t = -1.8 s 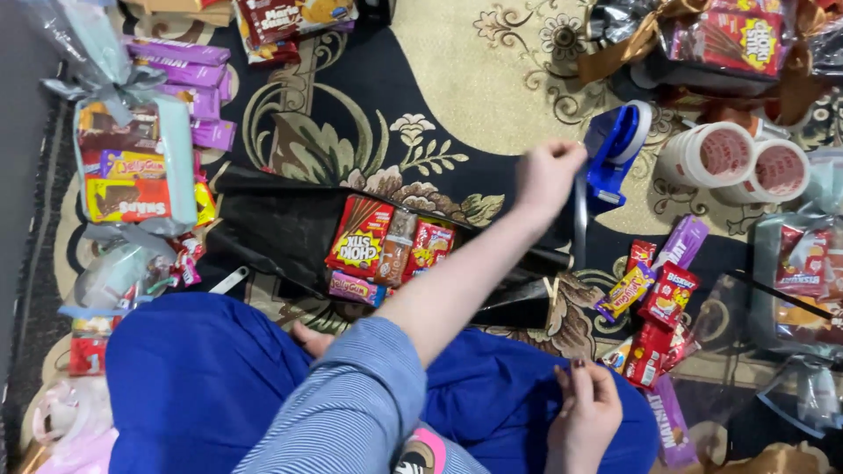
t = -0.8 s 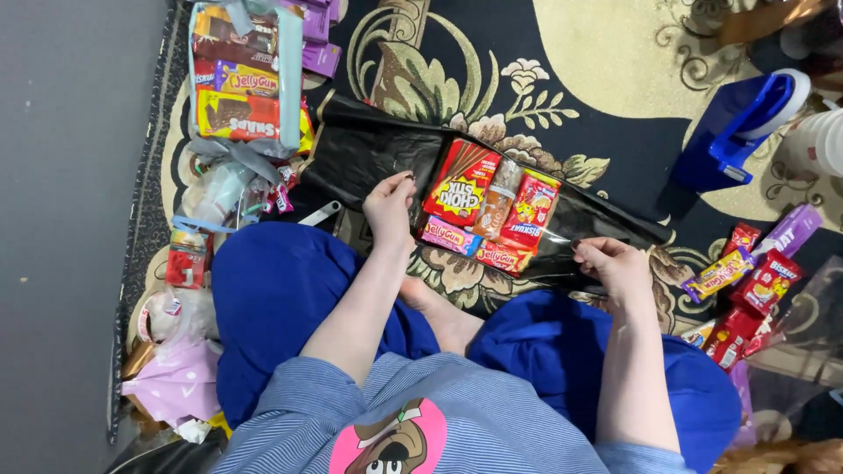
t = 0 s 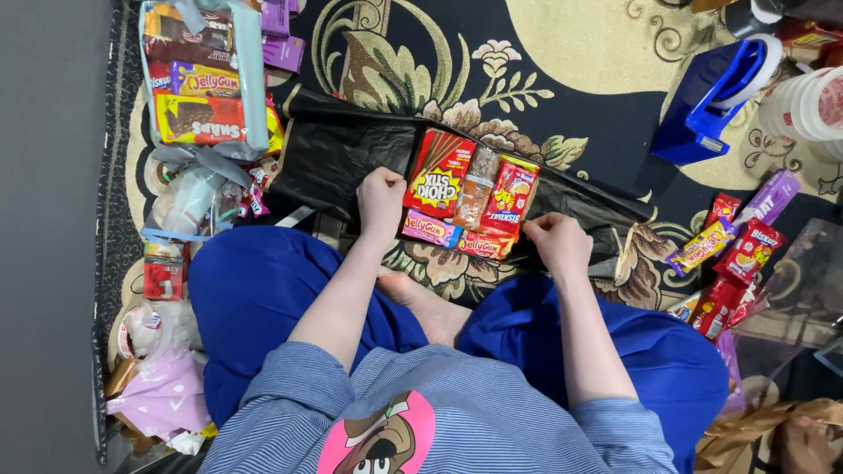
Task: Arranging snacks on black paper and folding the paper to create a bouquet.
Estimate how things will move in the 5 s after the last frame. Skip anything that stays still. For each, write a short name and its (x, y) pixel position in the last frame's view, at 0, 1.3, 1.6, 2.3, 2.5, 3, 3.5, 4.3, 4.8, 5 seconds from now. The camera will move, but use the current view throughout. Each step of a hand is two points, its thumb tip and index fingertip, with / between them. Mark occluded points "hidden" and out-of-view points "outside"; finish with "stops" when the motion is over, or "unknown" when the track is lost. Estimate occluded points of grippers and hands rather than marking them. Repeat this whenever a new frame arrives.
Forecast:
snack bundle in black wrapping paper: (469, 198) (469, 202) (470, 199) (476, 205) (475, 207) (478, 210) (481, 203) (489, 201) stops
left hand: (400, 184)/(402, 183) (442, 194)/(410, 187) (445, 193)/(415, 190) (426, 187)/(410, 187) (430, 186)/(420, 195) (481, 221)/(427, 197) (478, 217)/(426, 189) (487, 202)/(431, 186) (466, 213)/(423, 176) (446, 222)/(424, 206)
right hand: (525, 227)/(532, 233) (517, 217)/(530, 214) (518, 216)/(522, 216) (523, 219)/(530, 224) (523, 221)/(528, 226) (524, 224)/(531, 227) (524, 220)/(531, 222) (540, 223)/(541, 222) (521, 230)/(550, 205) (550, 228)/(564, 208)

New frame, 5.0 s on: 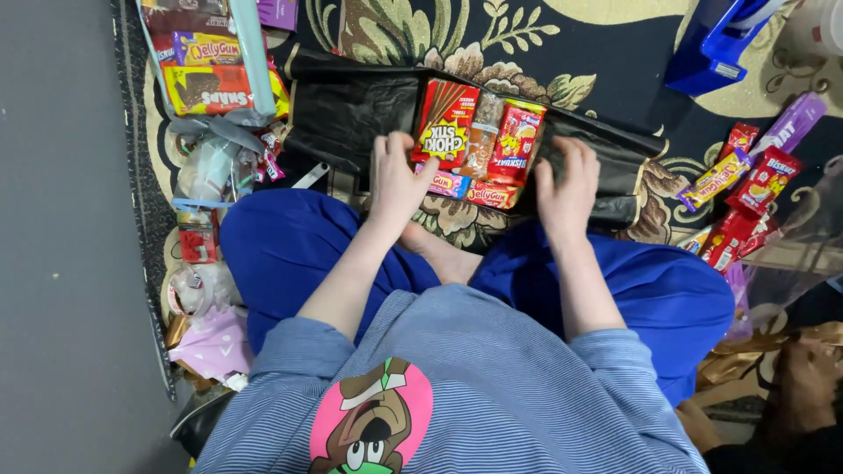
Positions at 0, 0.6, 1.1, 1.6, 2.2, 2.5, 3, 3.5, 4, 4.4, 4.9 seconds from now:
snack bundle in black wrapping paper: (477, 145) (472, 138) (480, 134) (501, 136) (496, 138) (498, 129) (497, 119) (500, 123) (493, 131) (495, 120) (490, 110)
left hand: (435, 164)/(412, 148) (432, 162)/(438, 145) (438, 164)/(400, 139) (444, 183)/(434, 164) (415, 153)/(412, 155) (423, 135)/(418, 141) (427, 144)/(429, 129) (432, 143)/(439, 127) (454, 144)/(434, 130) (456, 138)/(429, 112) (427, 150)/(414, 110)
right hand: (540, 163)/(553, 139) (510, 132)/(514, 96) (515, 104)/(512, 65) (500, 106)/(479, 67) (559, 213)/(558, 196) (554, 177)/(552, 172) (554, 173)/(552, 166) (548, 171)/(547, 151) (560, 161)/(552, 148) (569, 118)/(573, 54) (565, 125)/(562, 66)

